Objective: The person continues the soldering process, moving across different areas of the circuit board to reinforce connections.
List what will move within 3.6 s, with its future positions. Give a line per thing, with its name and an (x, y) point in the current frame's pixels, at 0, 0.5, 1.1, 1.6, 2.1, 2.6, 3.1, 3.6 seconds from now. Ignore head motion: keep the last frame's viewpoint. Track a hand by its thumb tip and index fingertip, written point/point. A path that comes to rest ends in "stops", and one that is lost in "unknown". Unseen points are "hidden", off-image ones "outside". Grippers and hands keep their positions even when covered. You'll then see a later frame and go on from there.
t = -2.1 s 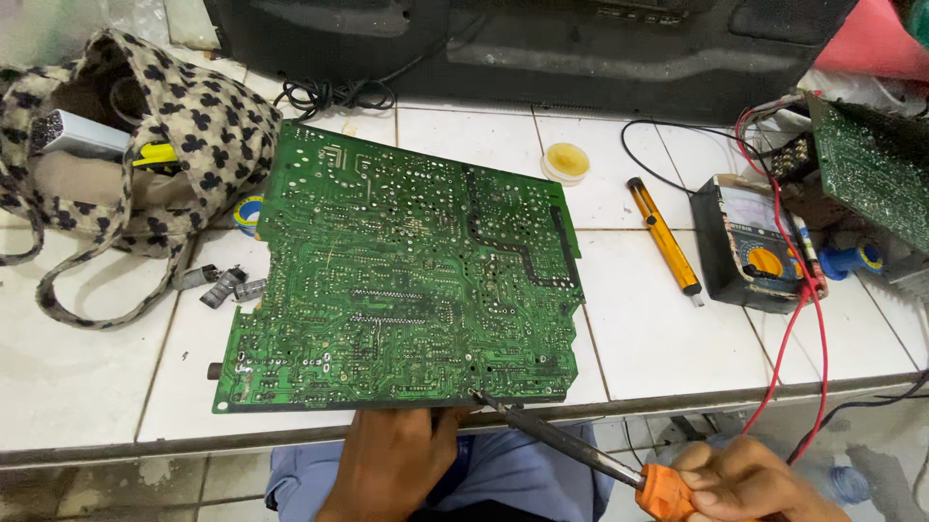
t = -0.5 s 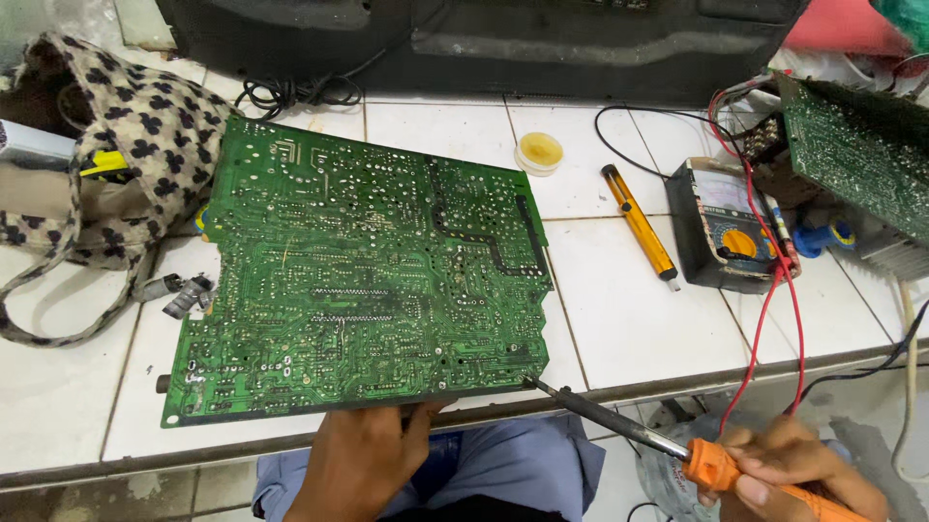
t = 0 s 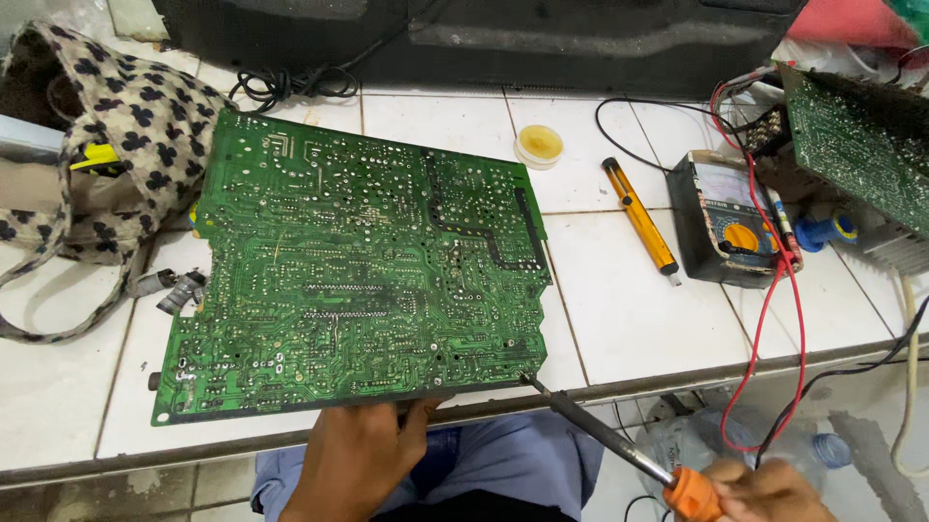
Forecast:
large green circuit board with brown component side: (356, 273) (352, 273) (352, 274) (353, 274) (350, 274) (322, 287) (325, 296) (328, 304)
orange-handled soldering iron: (674, 481) (662, 498) (657, 499) (653, 500) (655, 506) (667, 467) (655, 440) (636, 432)
left hand: (433, 400)/(406, 394) (433, 406)/(398, 421) (427, 405)/(401, 420) (467, 415)/(394, 456) (441, 414)/(438, 397) (410, 424)/(457, 391) (463, 395)/(396, 392) (461, 394)/(417, 354)
right hand: (722, 503)/(727, 487) outside outside/(715, 521) outside outside (710, 507)/(708, 484) (695, 485)/(707, 466) (676, 471)/(685, 459)

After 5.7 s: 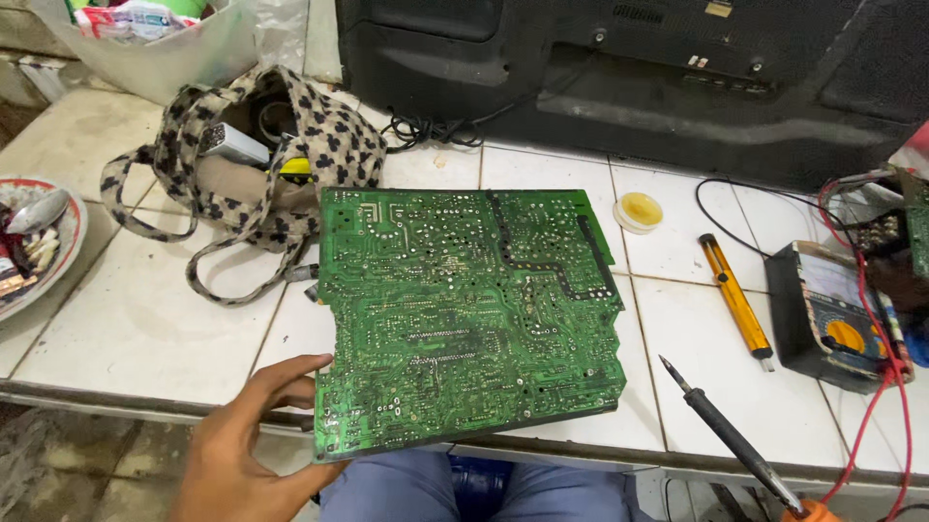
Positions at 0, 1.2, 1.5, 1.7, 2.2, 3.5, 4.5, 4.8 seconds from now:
large green circuit board with brown component side: (467, 316) (502, 279) (507, 279) (511, 286) stops
orange-handled soldering iron: hidden hidden hidden (770, 417) (755, 160) (633, 166) (681, 176) (739, 221)
blue and yellow solder spool: hidden (366, 224) (366, 224) (366, 224) (388, 225) (479, 90) (327, 255) (291, 310)
left hand: (347, 459)/(325, 366) (372, 388)/(358, 330) (370, 396)/(362, 345) (342, 383)/(362, 349) (363, 265)/(371, 252) (464, 166)/(488, 153) (345, 287)/(331, 257) (310, 332)/(296, 298)

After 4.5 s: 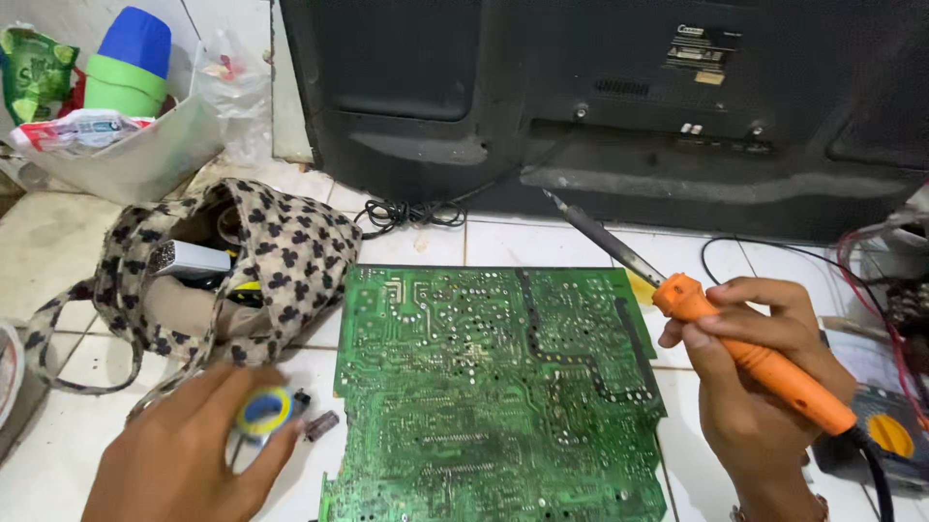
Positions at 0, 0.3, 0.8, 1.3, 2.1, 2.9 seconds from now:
large green circuit board with brown component side: (496, 402) (496, 402) (496, 402) (486, 412) (513, 515) (517, 350)
orange-handled soldering iron: (679, 296) (755, 350) (768, 438) stops
blue and yellow solder spool: (267, 412) (243, 449) (239, 482) outside outside hidden
left hand: (300, 426)/(285, 388) (273, 459)/(256, 418) (308, 491)/(290, 449) outside/(359, 501) outside (337, 199)/(353, 230)
right hand: (694, 330)/(706, 331) (775, 400)/(785, 394) (795, 494)/(770, 450) outside/(633, 461) outside (628, 490)/(686, 425)

